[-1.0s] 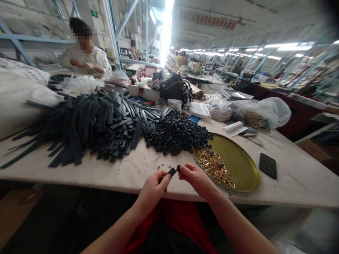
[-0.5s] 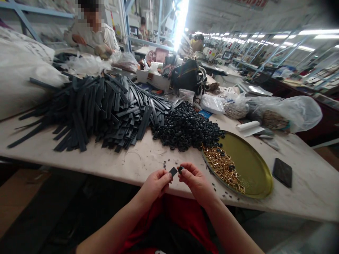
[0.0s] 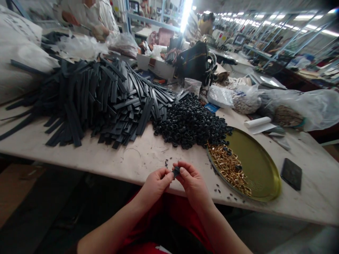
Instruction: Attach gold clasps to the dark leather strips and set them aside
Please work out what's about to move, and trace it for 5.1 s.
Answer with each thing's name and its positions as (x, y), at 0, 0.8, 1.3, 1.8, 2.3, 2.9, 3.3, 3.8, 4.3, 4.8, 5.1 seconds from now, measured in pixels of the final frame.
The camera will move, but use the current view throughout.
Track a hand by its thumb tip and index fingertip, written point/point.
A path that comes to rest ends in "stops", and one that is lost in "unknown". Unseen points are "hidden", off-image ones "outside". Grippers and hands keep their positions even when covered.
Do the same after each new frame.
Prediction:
dark leather strip with gold clasp: (174, 172) (177, 200) (175, 211) (174, 190) (182, 185) (172, 172) (156, 160) stops
dark leather strip: (145, 117) (145, 117) (145, 117) (145, 117) (145, 117) (145, 117) (145, 111) (154, 157) (148, 216) (155, 223) (156, 192)
small black loop: (177, 171) (177, 198) hidden hidden hidden hidden hidden hidden hidden hidden hidden
left hand: (174, 174)/(172, 181) (176, 199)/(174, 187) (177, 209)/(173, 203) (175, 194)/(172, 194) (183, 190)/(183, 185) (178, 176)/(176, 187) (145, 130)/(143, 125) (144, 162)/(148, 163) (143, 224)/(140, 218) (168, 208)/(172, 199) (165, 169)/(168, 162)
right hand: (181, 169)/(179, 165) (189, 193)/(183, 197) (183, 217)/(183, 210) (178, 185)/(180, 182) (184, 188)/(183, 190) (175, 170)/(169, 170) (171, 161)/(170, 157) (174, 157)/(168, 162) (150, 225)/(155, 232) (188, 171)/(185, 176) (179, 146)/(176, 145)

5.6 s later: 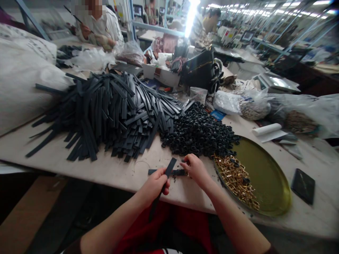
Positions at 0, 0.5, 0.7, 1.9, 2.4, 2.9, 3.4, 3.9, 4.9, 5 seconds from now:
dark leather strip: (160, 189) (161, 204) (171, 195) (191, 190) (180, 194) (173, 183) (179, 185) (186, 200) (185, 205) (185, 203)
small black loop: (185, 163) (179, 173) (181, 179) hidden hidden hidden hidden hidden hidden hidden
gold clasp: hidden hidden hidden hidden (193, 206) (185, 190) (189, 183) (182, 197) (181, 204) (180, 202)
left hand: (169, 177)/(171, 177) (172, 185)/(176, 189) (176, 188)/(179, 193) (192, 191)/(190, 196) (191, 201)/(187, 201) (180, 187)/(180, 190) (179, 187)/(179, 194) (182, 206)/(185, 209) (185, 210)/(178, 218) (186, 207)/(177, 215)
right hand: (182, 163)/(184, 164) (183, 177)/(183, 174) (186, 179)/(186, 178) (229, 166)/(227, 168) (196, 208)/(193, 206) (184, 199)/(183, 181) (191, 186)/(189, 184) (184, 201)/(179, 190) (184, 205)/(187, 205) (184, 205)/(187, 204)

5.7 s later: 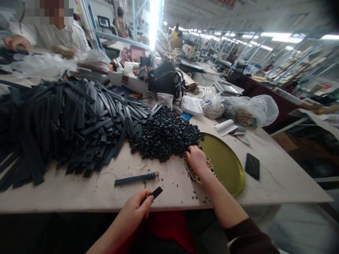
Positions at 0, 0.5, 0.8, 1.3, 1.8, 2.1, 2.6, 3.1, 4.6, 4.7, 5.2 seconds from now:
dark leather strip: (151, 197) (147, 207) (145, 203) (142, 202) (146, 204) (143, 216) (141, 234) (142, 239) (135, 190) stops
dark leather strip: hidden hidden hidden hidden hidden hidden hidden hidden (137, 226) (137, 226) (119, 231)
gold clasp: hidden hidden hidden (147, 196) (148, 199) (153, 206) hidden hidden (161, 181) stops
small black loop: hidden (185, 154) (157, 191) (149, 196) (150, 202) hidden hidden hidden hidden hidden hidden
left hand: (153, 197)/(153, 203) (153, 204)/(153, 209) (149, 201)/(151, 204) (145, 203)/(148, 194) (148, 203)/(144, 199) (147, 215)/(144, 212) (140, 249)/(148, 224) (142, 253)/(146, 242) outside (105, 251)/outside (133, 199)/(131, 202)
right hand: (188, 152)/(188, 152) (183, 159)/(183, 156) (159, 193)/(160, 194) (149, 200)/(151, 195) (154, 198)/(155, 198) (148, 221)/(150, 214) (148, 230)/(147, 225) (148, 241)/(144, 239) (167, 196)/(173, 200) (170, 205)/(176, 208) (162, 207)/(161, 209)

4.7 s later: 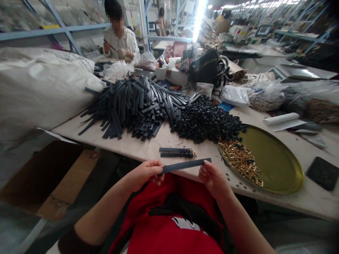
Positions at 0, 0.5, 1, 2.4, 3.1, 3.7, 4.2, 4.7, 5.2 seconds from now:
dark leather strip: (180, 166) (168, 166) (178, 159) (185, 161) (190, 153) (185, 157) (182, 168) (182, 166) (187, 163)
gold clasp: hidden hidden hidden hidden (229, 142) (194, 159) (193, 161) (193, 159) (185, 162)
left hand: (163, 167)/(161, 170) (177, 151)/(175, 154) (186, 148)/(183, 151) (187, 161)/(189, 162) (192, 154)/(191, 158) (191, 163)/(191, 164) (181, 168)/(183, 176) (182, 166)/(181, 173) (187, 167)/(186, 169)
right hand: (205, 162)/(209, 168) (196, 165)/(195, 168) (213, 141)/(214, 144) (198, 160)/(196, 159) (230, 144)/(231, 146) (193, 168)/(194, 169) (193, 163)/(195, 164) (196, 158)/(194, 161) (188, 163)/(191, 164)

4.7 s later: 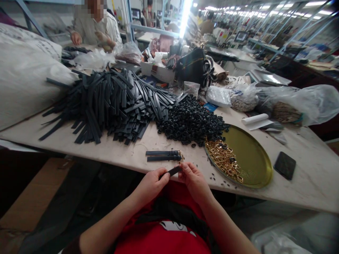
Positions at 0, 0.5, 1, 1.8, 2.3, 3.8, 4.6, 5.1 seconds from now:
dark leather strip: (169, 174) (174, 171) (177, 174) (173, 176) (173, 163) (173, 178) (173, 174) (172, 174)
gold clasp: (181, 165) (173, 169) (174, 174) (176, 173) hidden (172, 177) (184, 168) (180, 167)
small black loop: hidden hidden hidden hidden (194, 148) (180, 179) hidden hidden
left hand: (169, 174)/(169, 182) (175, 174)/(174, 176) (176, 179)/(175, 184) (179, 178)/(176, 174) (178, 159)/(179, 163) (175, 181)/(173, 174) (176, 174)/(179, 170) (175, 175)/(179, 171)
right hand: (184, 165)/(182, 167) (176, 170)/(179, 171) (183, 170)/(183, 174) (185, 174)/(181, 174) (196, 149)/(194, 150) (186, 175)/(179, 177) (178, 169)/(179, 168) (178, 167)/(176, 171)

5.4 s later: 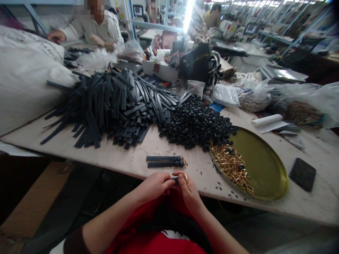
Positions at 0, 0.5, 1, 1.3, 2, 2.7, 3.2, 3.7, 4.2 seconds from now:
dark leather strip: (175, 179) (161, 164) (161, 162) (159, 160) (163, 162) stops
dark leather strip: hidden hidden (132, 117) (138, 190) (169, 187) (172, 178) (177, 194) (176, 190) (182, 177)
small black loop: hidden hidden hidden hidden (199, 139) (187, 170) hidden hidden hidden
left hand: (175, 181)/(173, 191) (147, 137)/(147, 134) (130, 119)/(128, 121) (136, 162)/(133, 155) (177, 177)/(178, 175) (176, 180)/(177, 184) (176, 197)/(173, 206) (176, 193)/(172, 203) (183, 178)/(184, 174)
right hand: (181, 175)/(175, 176) (173, 158)/(171, 154) (175, 158)/(174, 152) (183, 166)/(181, 157) (198, 140)/(196, 137) (190, 170)/(188, 166) (191, 182)/(190, 190) (185, 187)/(186, 190) (193, 176)/(188, 177)

